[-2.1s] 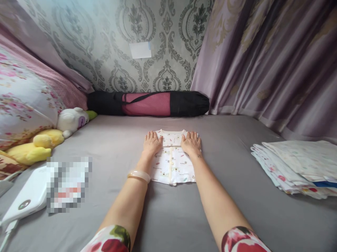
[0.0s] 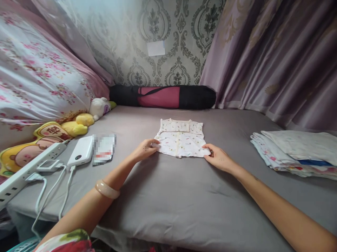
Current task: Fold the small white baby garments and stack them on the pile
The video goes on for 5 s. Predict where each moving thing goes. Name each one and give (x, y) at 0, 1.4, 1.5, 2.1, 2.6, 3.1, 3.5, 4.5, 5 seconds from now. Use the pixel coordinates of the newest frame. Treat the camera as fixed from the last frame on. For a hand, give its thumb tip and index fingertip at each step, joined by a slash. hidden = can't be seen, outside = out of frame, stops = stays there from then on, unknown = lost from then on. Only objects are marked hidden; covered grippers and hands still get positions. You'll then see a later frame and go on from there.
small white patterned baby garment: (182, 139) (181, 128) stops
left hand: (157, 149)/(160, 144) (161, 121)/(164, 119) (161, 121)/(164, 119) (162, 119)/(161, 123) (163, 119)/(160, 121) (178, 124)/(177, 122) (179, 126)/(178, 123) (169, 124)/(163, 120) (167, 123)/(161, 120)
right hand: (206, 155)/(202, 148) (202, 122)/(201, 121) (202, 121)/(201, 122) (202, 123)/(203, 125) (202, 123)/(203, 125) (181, 123)/(180, 120) (181, 127)/(179, 122) (192, 125)/(195, 122) (195, 125)/(200, 122)

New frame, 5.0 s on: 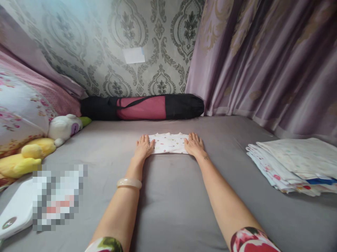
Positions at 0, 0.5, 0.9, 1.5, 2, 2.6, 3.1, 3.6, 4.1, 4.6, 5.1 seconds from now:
left hand: (153, 140)/(147, 136) (157, 141)/(151, 136) (157, 140)/(151, 136) (160, 142)/(156, 137) (165, 141)/(161, 136) (168, 141)/(164, 136) (169, 142)/(169, 138) (149, 139)/(150, 136) (146, 139)/(147, 136) (144, 139)/(146, 137) (136, 138)/(139, 135)

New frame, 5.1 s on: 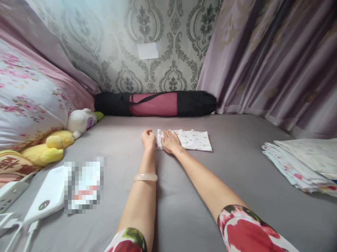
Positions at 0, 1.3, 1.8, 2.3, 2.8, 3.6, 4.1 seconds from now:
left hand: (150, 133)/(152, 130) (163, 133)/(166, 129) (177, 135)/(177, 133) (181, 139)/(179, 135) (176, 137)/(174, 136) (167, 135)/(169, 135) (166, 136)/(165, 134)
right hand: (161, 137)/(164, 132) (177, 138)/(178, 132) (184, 136)/(184, 129) (186, 138)/(186, 132) unknown

